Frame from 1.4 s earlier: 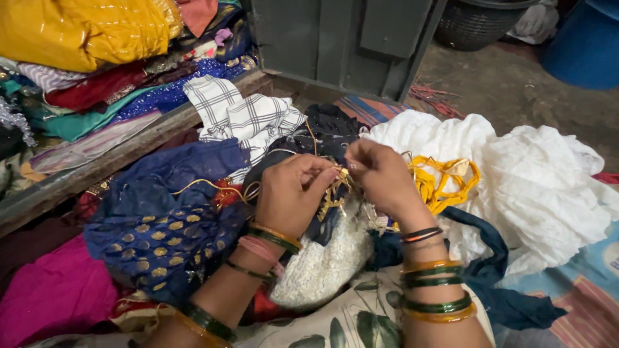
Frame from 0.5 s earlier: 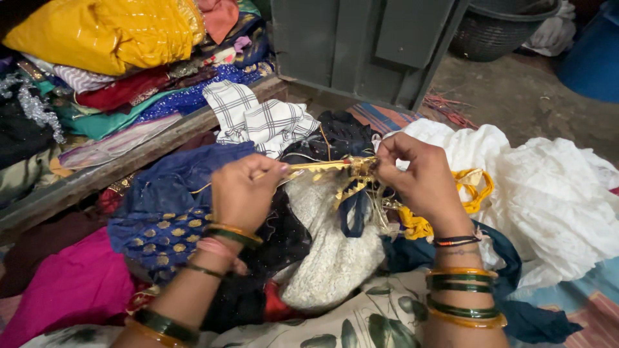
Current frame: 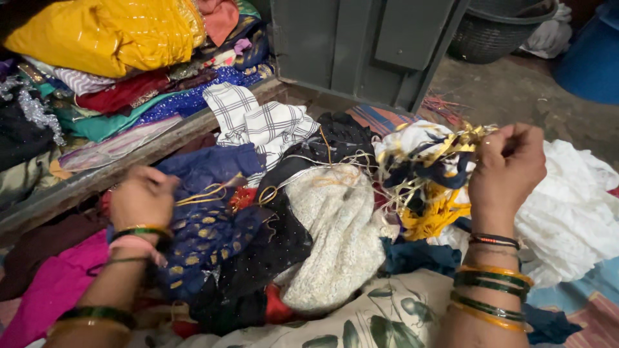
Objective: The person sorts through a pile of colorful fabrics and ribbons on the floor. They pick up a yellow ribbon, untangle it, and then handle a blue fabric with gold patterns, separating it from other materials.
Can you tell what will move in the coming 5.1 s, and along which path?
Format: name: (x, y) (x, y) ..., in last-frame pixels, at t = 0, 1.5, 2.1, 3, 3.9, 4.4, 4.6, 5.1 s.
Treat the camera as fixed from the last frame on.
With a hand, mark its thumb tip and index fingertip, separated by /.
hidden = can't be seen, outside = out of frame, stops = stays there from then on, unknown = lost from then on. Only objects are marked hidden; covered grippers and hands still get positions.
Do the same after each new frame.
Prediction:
tangled bundle of gold and yellow ribbons: (435, 174) (434, 174) (457, 202) (463, 196) stops
navy blouse with gold patterns: (203, 217) (203, 217) (203, 217) (203, 217) (197, 206) (207, 222) (188, 246) (208, 235)
thin gold cord: (205, 195) (224, 197) (224, 197) (224, 197) hidden hidden hidden hidden
left hand: (178, 175)/(164, 176) (355, 222)/(331, 188) (347, 222)/(330, 188) (316, 213)/(309, 195) (132, 207)/(122, 202) (87, 224)/(79, 186) (122, 219)/(116, 186) (130, 206)/(114, 194)
right hand: (481, 136)/(484, 135) (443, 157)/(451, 143) (489, 209)/(511, 198) (310, 197)/(314, 176) (252, 105)/(247, 121) (324, 137)/(337, 131) (240, 192)/(245, 146) (183, 175)/(191, 165)

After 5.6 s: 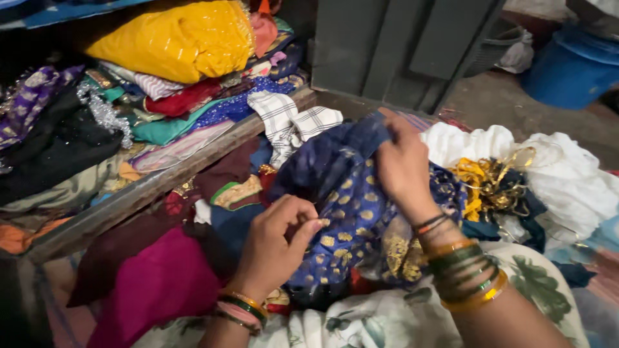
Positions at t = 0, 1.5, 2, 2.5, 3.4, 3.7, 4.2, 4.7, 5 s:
navy blouse with gold patterns: (348, 198) (369, 211) (366, 215) (295, 173) (339, 213) (367, 204) (329, 175) (344, 227) (334, 233)
left hand: (316, 221)/(308, 217) (385, 138)/(390, 126) (340, 145)/(325, 115) (245, 88)/(242, 73) (354, 178)/(347, 174) (418, 180)/(411, 177) (363, 139)/(358, 117) (315, 170)/(308, 156) (258, 188)/(259, 179)
right hand: (384, 137)/(377, 130) (443, 134)/(445, 152) (428, 133)/(416, 138) (436, 147)/(435, 144) (411, 147)/(412, 137) (491, 120)/(481, 106) (496, 131)/(506, 114) (436, 179)/(428, 187) (405, 186)/(412, 179)

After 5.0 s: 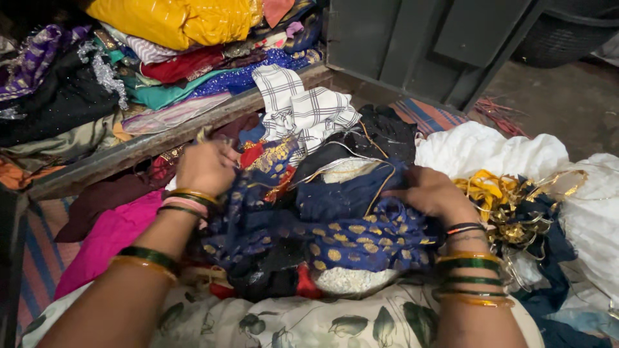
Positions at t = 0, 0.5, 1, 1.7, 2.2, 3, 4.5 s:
navy blouse with gold patterns: (324, 222) (315, 220) (292, 206) (301, 197) (356, 211) (363, 208) (365, 202)
thin gold cord: (380, 189) (384, 172) (390, 150) (397, 160) (435, 171) (418, 202) (428, 247)
left hand: (226, 164)/(231, 155) (268, 190)/(254, 165) (197, 113)/(210, 110) (295, 136)/(301, 128) (334, 196)/(329, 186) (315, 199)/(318, 212) (362, 178)/(353, 161)
right hand: (391, 188)/(404, 180) (368, 184)/(376, 184) (528, 121)/(525, 118) (322, 168)/(321, 171) (495, 133)/(494, 120) (470, 214)/(479, 177) (508, 166)/(533, 172)

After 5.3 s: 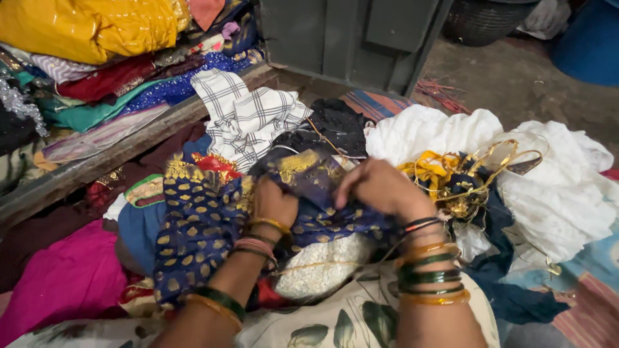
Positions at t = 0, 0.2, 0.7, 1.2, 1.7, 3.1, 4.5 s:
navy blouse with gold patterns: (290, 208) (294, 210) (289, 215) (292, 209) (276, 211) (279, 221) (298, 205)
thin gold cord: (377, 259) (383, 255) (321, 267) stops
left hand: (301, 181)/(293, 166) (294, 196)/(277, 165) (291, 203)/(284, 170) (284, 183)/(274, 166) (270, 174)/(289, 155) (284, 167)/(287, 155) (296, 147)/(286, 132)
right hand: (360, 192)/(345, 196) (407, 160)/(414, 157) (301, 179)/(300, 170) (326, 154)/(328, 156) (311, 161)/(313, 152) (304, 167)/(309, 168) (326, 154)/(320, 154)

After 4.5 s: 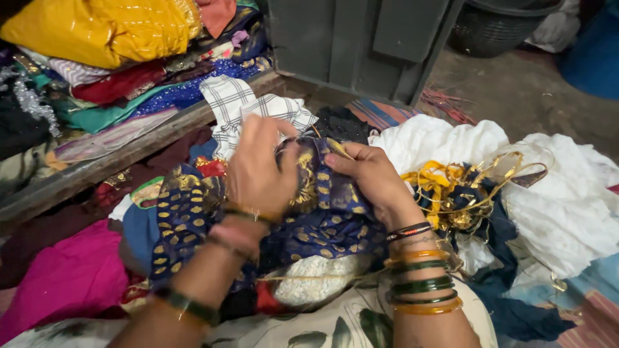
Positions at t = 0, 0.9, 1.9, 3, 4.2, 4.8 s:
navy blouse with gold patterns: (300, 213) (303, 221) (304, 226) (300, 217) (308, 220) (315, 209)
left hand: (299, 155)/(290, 141) (309, 176)/(306, 159) (313, 172)/(310, 158) (303, 157)/(302, 154) (310, 165)/(308, 157) (317, 170)/(313, 163)
right hand: (329, 162)/(324, 162) (324, 161)/(328, 172) (326, 160)/(331, 173) (335, 146)/(330, 155) (329, 164)/(327, 159) (345, 150)/(346, 145)

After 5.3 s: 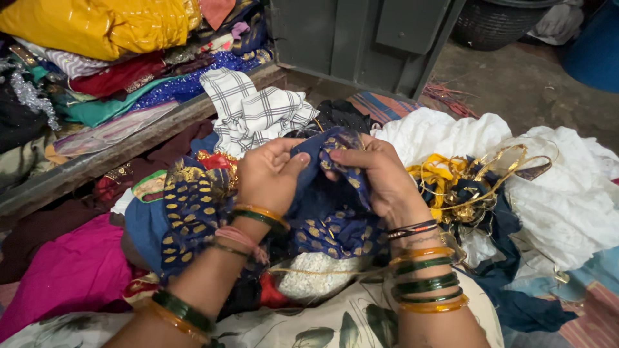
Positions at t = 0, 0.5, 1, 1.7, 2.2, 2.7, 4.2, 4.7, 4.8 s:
navy blouse with gold patterns: (314, 203) (312, 210) (312, 212) (316, 216) (320, 216) (296, 219) (266, 88) (188, 78) (186, 68)
left hand: (309, 156)/(309, 144) (312, 162)/(314, 152) (311, 164)/(313, 154) (316, 168)/(314, 160) (316, 191)/(314, 181) (306, 139)/(310, 109) outside outside outside
right hand: (332, 155)/(332, 151) (329, 153)/(332, 148) (333, 160)/(332, 147) (336, 159)/(334, 149) (341, 162)/(343, 146) (321, 173)/(313, 147) outside unknown

